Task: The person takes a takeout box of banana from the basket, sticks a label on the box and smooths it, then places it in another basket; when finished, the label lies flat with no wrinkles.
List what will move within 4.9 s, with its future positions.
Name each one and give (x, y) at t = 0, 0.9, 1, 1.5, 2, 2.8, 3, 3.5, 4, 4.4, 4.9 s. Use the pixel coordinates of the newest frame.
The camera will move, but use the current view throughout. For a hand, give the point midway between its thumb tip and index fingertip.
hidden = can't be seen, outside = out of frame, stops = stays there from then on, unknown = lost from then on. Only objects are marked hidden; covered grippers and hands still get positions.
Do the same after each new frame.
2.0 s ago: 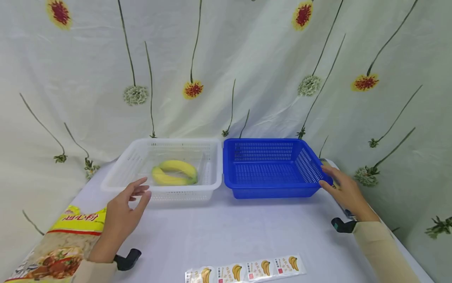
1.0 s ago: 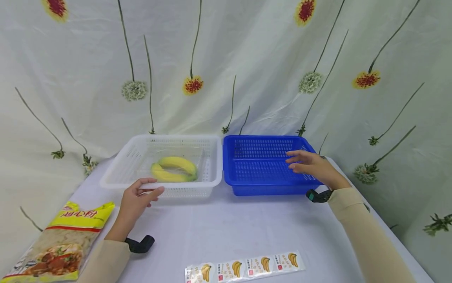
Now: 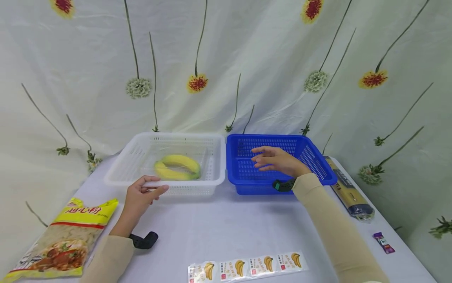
clear plastic takeout box of bananas: (179, 163) (179, 163) (179, 163) (179, 163) (179, 163) (176, 163) (176, 162) (179, 153) (187, 148) (196, 149) (212, 159)
right hand: (246, 157) (218, 153) (214, 152) (201, 149) (190, 152) (187, 158) (186, 157) (191, 145) (204, 141) (216, 142) (237, 149)

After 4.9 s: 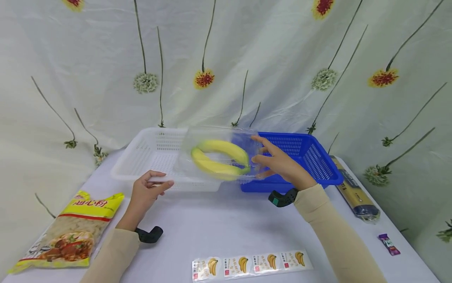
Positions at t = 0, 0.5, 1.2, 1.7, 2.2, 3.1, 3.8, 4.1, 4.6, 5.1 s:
clear plastic takeout box of bananas: (218, 156) (235, 166) (254, 186) (255, 201) (251, 216) (245, 214) stops
left hand: (161, 178) (161, 178) (161, 177) (161, 177) (162, 177) (161, 177) (160, 190) (175, 240) (180, 273) (186, 275)
right hand: (243, 147) (260, 158) (284, 178) (285, 193) (277, 207) (268, 205) (260, 210) (244, 235) (214, 274) (205, 273)

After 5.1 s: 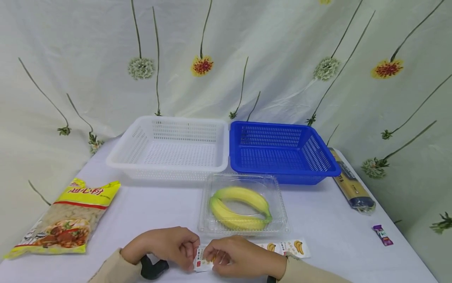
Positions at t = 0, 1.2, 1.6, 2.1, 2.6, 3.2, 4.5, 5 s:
banana sticker label: (204, 258) (214, 255) (219, 252) (214, 252) (219, 247) (235, 229) (247, 197) (246, 197)
left hand: (183, 264) (183, 265) (179, 263) (186, 201) (201, 185) (207, 189) stops
right hand: (201, 262) (204, 259) (213, 253) (216, 244) (214, 239) (225, 228) (240, 191) (239, 193)

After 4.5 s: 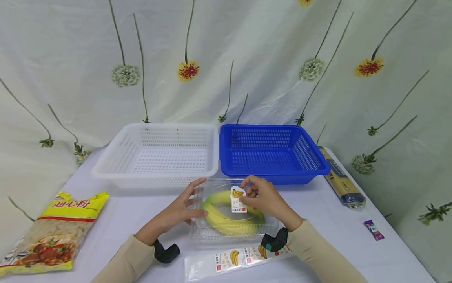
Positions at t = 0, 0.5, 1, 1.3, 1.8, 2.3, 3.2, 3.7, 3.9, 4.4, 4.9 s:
right hand: (231, 194) (230, 196) (229, 200) (228, 202) (255, 187) (294, 164) (331, 153) (316, 158) (311, 161) stops

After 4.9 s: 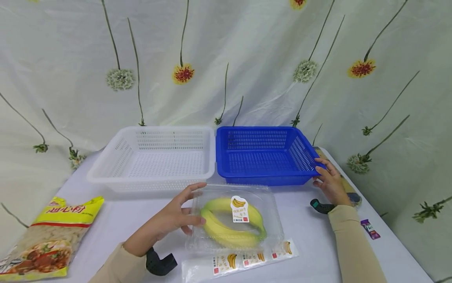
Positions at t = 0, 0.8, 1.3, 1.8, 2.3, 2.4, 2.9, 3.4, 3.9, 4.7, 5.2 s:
clear plastic takeout box of bananas: (234, 218) (240, 188) (245, 168) (249, 153) (254, 144) (255, 144) (263, 149) (262, 154) stops
banana sticker label: (240, 209) (243, 178) (246, 160) (249, 142) (254, 132) (256, 132) (265, 139) (267, 147) stops
left hand: (197, 201) (194, 173) (199, 154) (204, 140) (211, 133) (214, 134) (227, 138) (233, 139) (232, 138) (233, 145) (236, 144)

